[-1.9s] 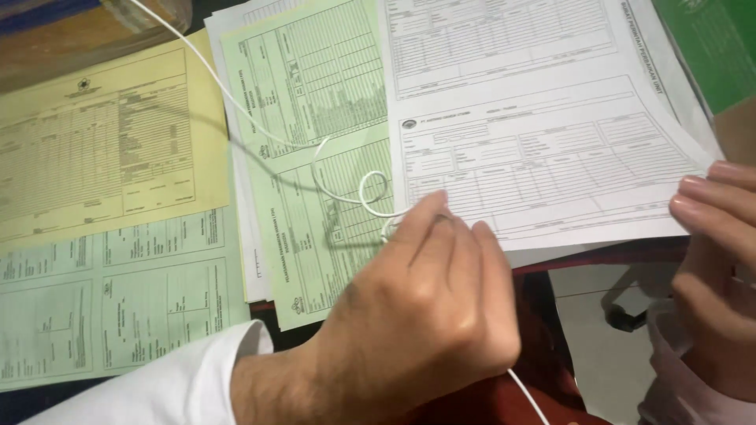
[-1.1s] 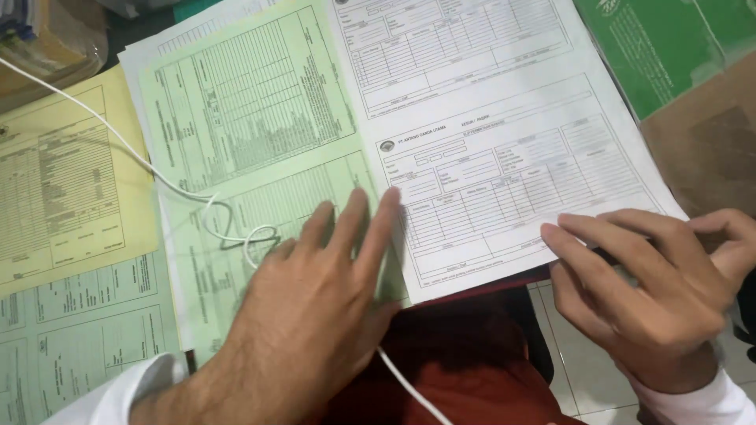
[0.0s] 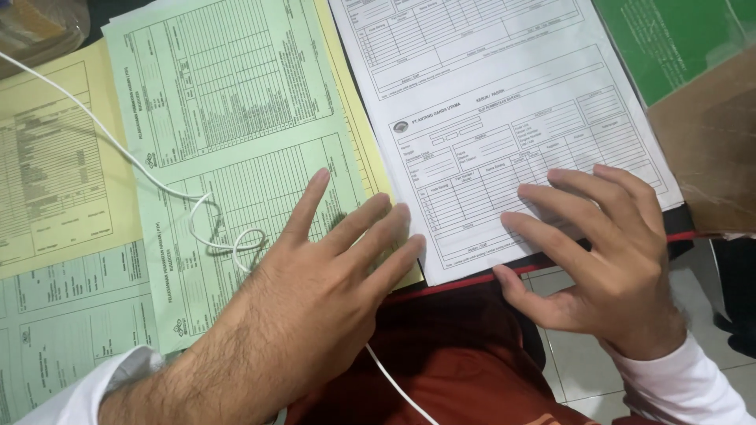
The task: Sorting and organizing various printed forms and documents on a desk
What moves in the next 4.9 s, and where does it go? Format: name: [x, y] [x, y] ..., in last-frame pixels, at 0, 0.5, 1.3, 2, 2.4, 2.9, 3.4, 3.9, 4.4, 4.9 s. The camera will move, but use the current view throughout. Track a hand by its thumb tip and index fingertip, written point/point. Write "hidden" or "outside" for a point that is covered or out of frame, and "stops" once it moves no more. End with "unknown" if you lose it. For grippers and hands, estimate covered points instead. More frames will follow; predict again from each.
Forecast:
green two-part checklist form: [242, 153] [230, 156] [166, 193] [117, 239] [28, 333] [40, 376] [17, 375] outside [1, 335] outside
left hand: [373, 307]/[421, 240] [379, 324]/[402, 234] [184, 379]/[161, 341] [120, 378]/[125, 397] outside outside outside outside outside outside
right hand: [494, 258]/[507, 223] [484, 253]/[496, 223] [337, 306]/[320, 316] [306, 341]/[249, 349] [268, 332]/[216, 350] [199, 388]/[181, 390] [172, 383]/[144, 404] outside outside outside

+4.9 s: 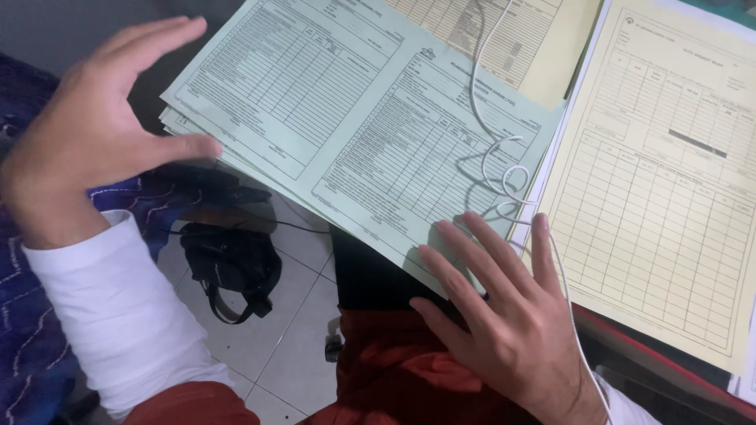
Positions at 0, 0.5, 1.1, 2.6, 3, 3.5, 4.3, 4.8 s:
green two-part checklist form: [360, 124] [363, 123] [322, 154] stops
yellow grid form with dark bar: [667, 171] [667, 171] [667, 171] outside outside [653, 200] [360, 36] [381, 24]
left hand: [219, 157]/[199, 22] [207, 163]/[211, 97] [258, 207]/[250, 102] [693, 217]/[712, 240] [667, 226]/outside [639, 195]/[685, 183] [314, 136]/[348, 56] [419, 154]/[374, 30]
right hand: [409, 295]/[420, 249] [436, 288]/[435, 260] [436, 393]/[422, 358] outside outside outside [509, 244]/[500, 169] [452, 142]/[442, 115]

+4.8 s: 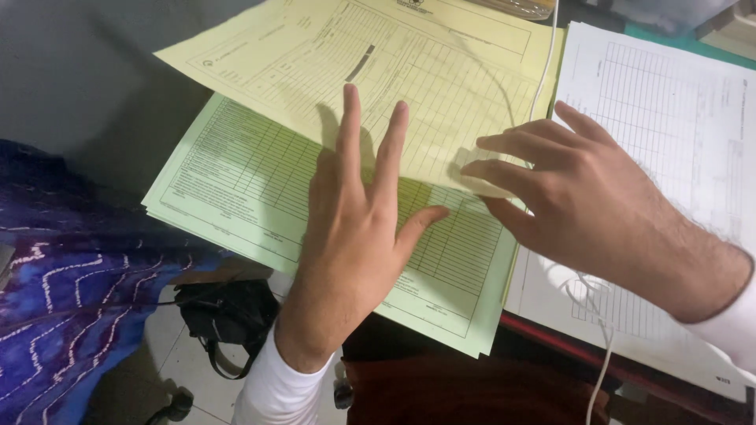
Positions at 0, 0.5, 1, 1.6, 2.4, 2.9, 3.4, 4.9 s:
yellow grid form with dark bar: [384, 83] [386, 68] [397, 68] [398, 62] [337, 57] stops
white lined table form: [661, 153] [661, 153] [661, 153] [661, 153] [661, 153] [661, 153] [704, 211] outside
left hand: [443, 211]/[392, 103] [243, 118]/[193, 44] [218, 88]/[216, 44] [249, 99]/[246, 39] outside/[755, 396] outside/[727, 393] [749, 380]/outside [707, 398]/[753, 340]
right hand: [478, 197]/[464, 172] [486, 145]/[475, 142] [461, 201]/[463, 133] [464, 188]/[475, 130] [750, 422]/[748, 351] outside outside outside

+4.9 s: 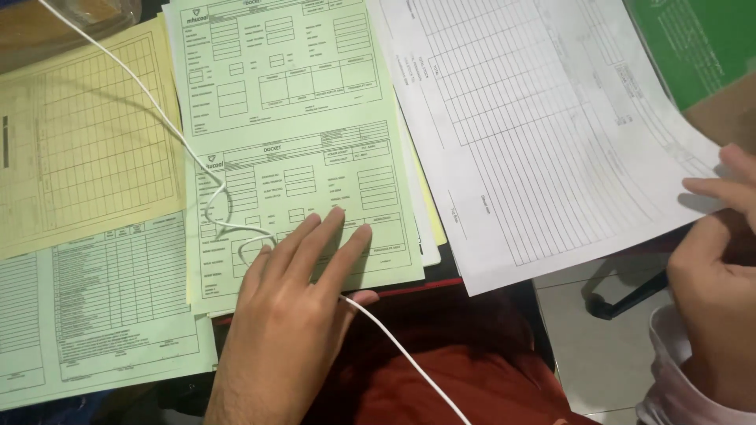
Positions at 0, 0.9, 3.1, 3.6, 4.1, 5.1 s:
white lined table form: [532, 118] [538, 109] outside outside hidden hidden
green docket form: [293, 130] [293, 130] outside outside [39, 340] [35, 347]
left hand: [372, 296]/[364, 232] [368, 283]/[365, 238] outside outside outside outside
right hand: [729, 232]/[690, 190] [496, 271]/[524, 193] unknown

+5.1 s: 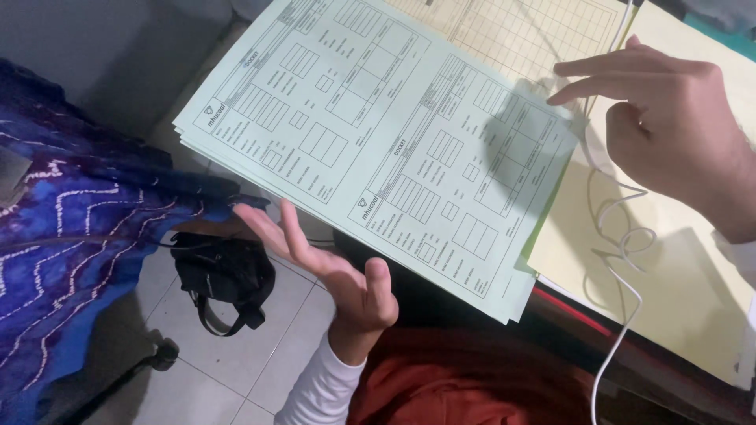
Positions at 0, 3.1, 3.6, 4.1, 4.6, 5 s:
green docket form: [378, 142] [387, 158] stops
blank yellow sheet: [661, 224] outside outside [626, 188] [459, 30] [441, 15]
left hand: [376, 263]/[280, 206] outside outside [543, 301]/[604, 276] [436, 146]/[455, 116] [491, 156]/[492, 101]

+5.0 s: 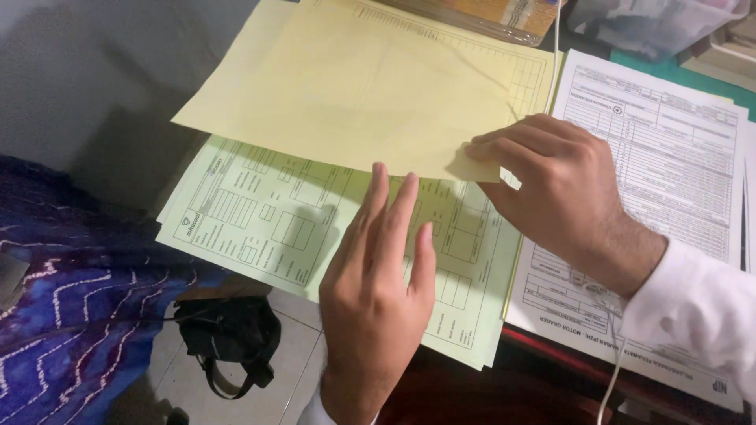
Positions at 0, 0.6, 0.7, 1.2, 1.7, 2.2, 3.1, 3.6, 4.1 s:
blank yellow sheet: [366, 94] [402, 86] [400, 85] [401, 83] [401, 81] [401, 89] stops
white motor grader checklist form: [650, 201] [650, 201] [650, 201] [650, 201] [650, 201] [650, 201] [650, 201] [693, 213] [744, 239]
left hand: [424, 223]/[407, 182] [295, 251]/[284, 242] [290, 253]/[264, 241] [287, 265]/[216, 249] [307, 270]/[235, 253] [389, 306]/[328, 286] [615, 377]/[617, 379] outside outside
right hand: [468, 164]/[471, 154] [510, 156]/[504, 157] [513, 156]/[506, 156] [521, 156]/[516, 149] [520, 153]/[514, 146] [503, 205]/[506, 159] [722, 403]/[717, 346] outside outside

